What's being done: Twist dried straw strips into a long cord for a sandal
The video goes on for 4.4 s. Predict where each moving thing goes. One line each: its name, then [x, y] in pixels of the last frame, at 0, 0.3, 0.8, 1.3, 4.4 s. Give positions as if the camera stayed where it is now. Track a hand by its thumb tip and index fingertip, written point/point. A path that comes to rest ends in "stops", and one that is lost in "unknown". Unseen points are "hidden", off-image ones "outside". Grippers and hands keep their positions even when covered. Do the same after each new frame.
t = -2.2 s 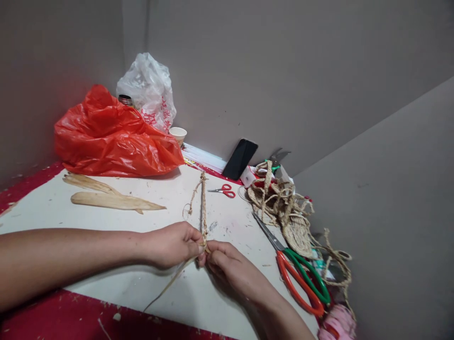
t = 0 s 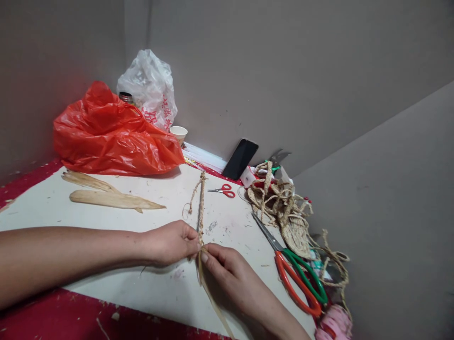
folded dried straw strip: [89, 180] [89, 180] [89, 180] [89, 180] [139, 196]
left hand: [203, 248]/[194, 259] [203, 248]/[196, 263] [207, 248]/[197, 262] [209, 252]/[198, 262] [139, 208]/[143, 198]
right hand: [202, 253]/[200, 268] [201, 251]/[203, 272] [192, 257]/[191, 277] [219, 259]/[221, 277] [200, 245]/[213, 272]

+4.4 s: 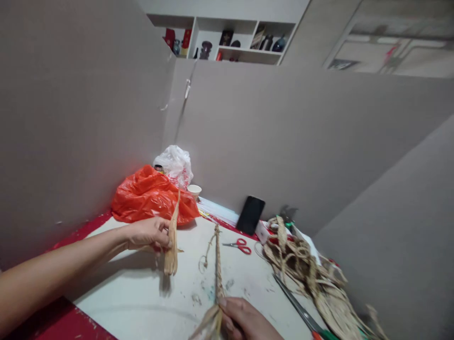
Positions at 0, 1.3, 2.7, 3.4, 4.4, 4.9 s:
braided straw cord: [219, 269] [222, 260] stops
folded dried straw strip: [172, 241] [214, 309] [125, 238] stops
left hand: [173, 249]/[174, 242] [222, 305]/[218, 303] [226, 321]/[228, 330] [219, 275]/[217, 298] [218, 299]/[217, 311] [222, 294]/[220, 288]
right hand: [218, 293]/[233, 329] [216, 294]/[217, 324] [221, 296]/[235, 317] [224, 292]/[218, 311] [223, 290]/[218, 312] [219, 290]/[222, 314]

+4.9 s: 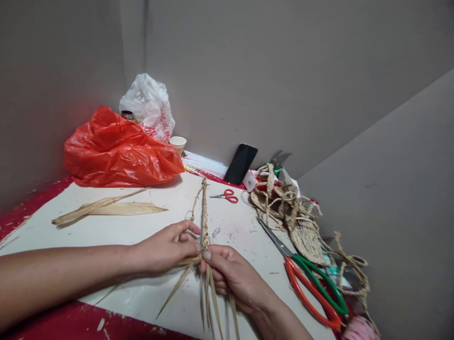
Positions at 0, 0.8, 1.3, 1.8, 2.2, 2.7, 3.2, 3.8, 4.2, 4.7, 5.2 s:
braided straw cord: [205, 219] [203, 218] [203, 220] [203, 225] [202, 228] [203, 228] [201, 233] [202, 221] [203, 224] [202, 224] [200, 227]
left hand: [205, 254]/[204, 245] [193, 258]/[190, 268] [195, 258]/[191, 272] [198, 264]/[199, 274] [194, 267]/[197, 277] [196, 270]/[200, 273] [190, 265]/[196, 257] [199, 262]/[202, 278] [208, 264]/[197, 273] [204, 264]/[195, 273] [201, 268]/[189, 275]
right hand: [203, 249]/[205, 269] [199, 256]/[203, 277] [196, 257]/[199, 279] unknown

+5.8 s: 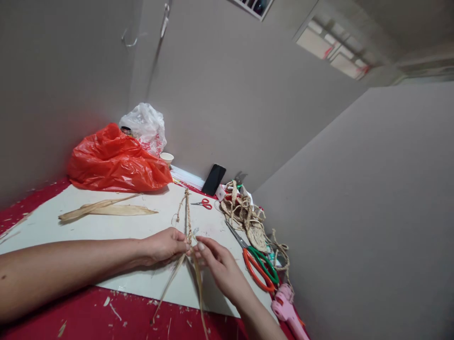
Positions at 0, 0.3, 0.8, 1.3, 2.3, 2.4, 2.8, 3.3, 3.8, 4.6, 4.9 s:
left hand: [197, 249]/[187, 258] [193, 249]/[185, 257] [186, 250]/[182, 261] [175, 274]/[178, 275] [190, 249]/[190, 261] [192, 249]/[189, 259] [190, 251]/[184, 260] [193, 251]/[185, 260] [198, 248]/[192, 259] [190, 250]/[187, 262] [186, 257]/[181, 263]
right hand: [200, 245]/[195, 247] [189, 242]/[193, 262] [187, 252]/[189, 264] [186, 246]/[193, 261] [192, 249]/[191, 262] [193, 250]/[190, 263] [197, 252]/[199, 268] [189, 260]/[186, 271] [208, 245]/[205, 257] [192, 245]/[198, 266] [190, 246]/[197, 267]

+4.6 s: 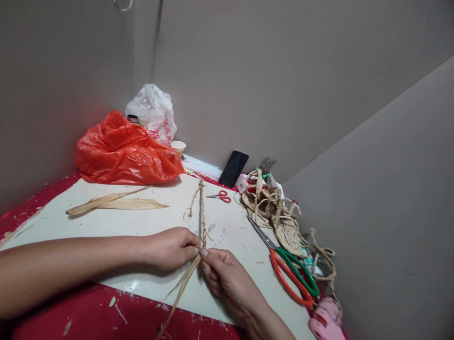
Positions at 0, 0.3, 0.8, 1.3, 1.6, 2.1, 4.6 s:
folded dried straw strip: [98, 202] [98, 202] [98, 202] [98, 202] [98, 202] [98, 202] [202, 289]
left hand: [200, 253]/[196, 266] [195, 260]/[190, 266] [195, 305]/[190, 312] [198, 253]/[199, 267] [201, 254]/[199, 272] [199, 255]/[192, 266] [200, 257]/[186, 267]
right hand: [202, 247]/[210, 272] [199, 248]/[209, 272] [202, 249]/[199, 265] [202, 251]/[202, 267] [199, 255]/[197, 273] [202, 258]/[199, 274] [210, 264]/[206, 256]

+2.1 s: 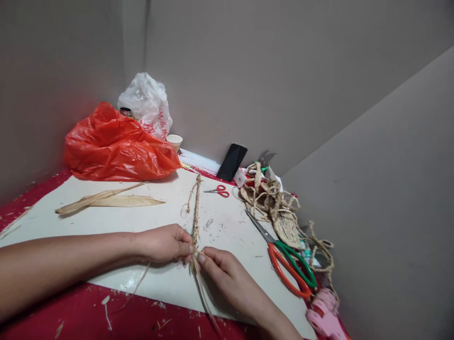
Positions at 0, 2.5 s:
folded dried straw strip: [89, 200] [199, 285]
right hand: [199, 255]/[195, 270] [205, 263]/[202, 254]

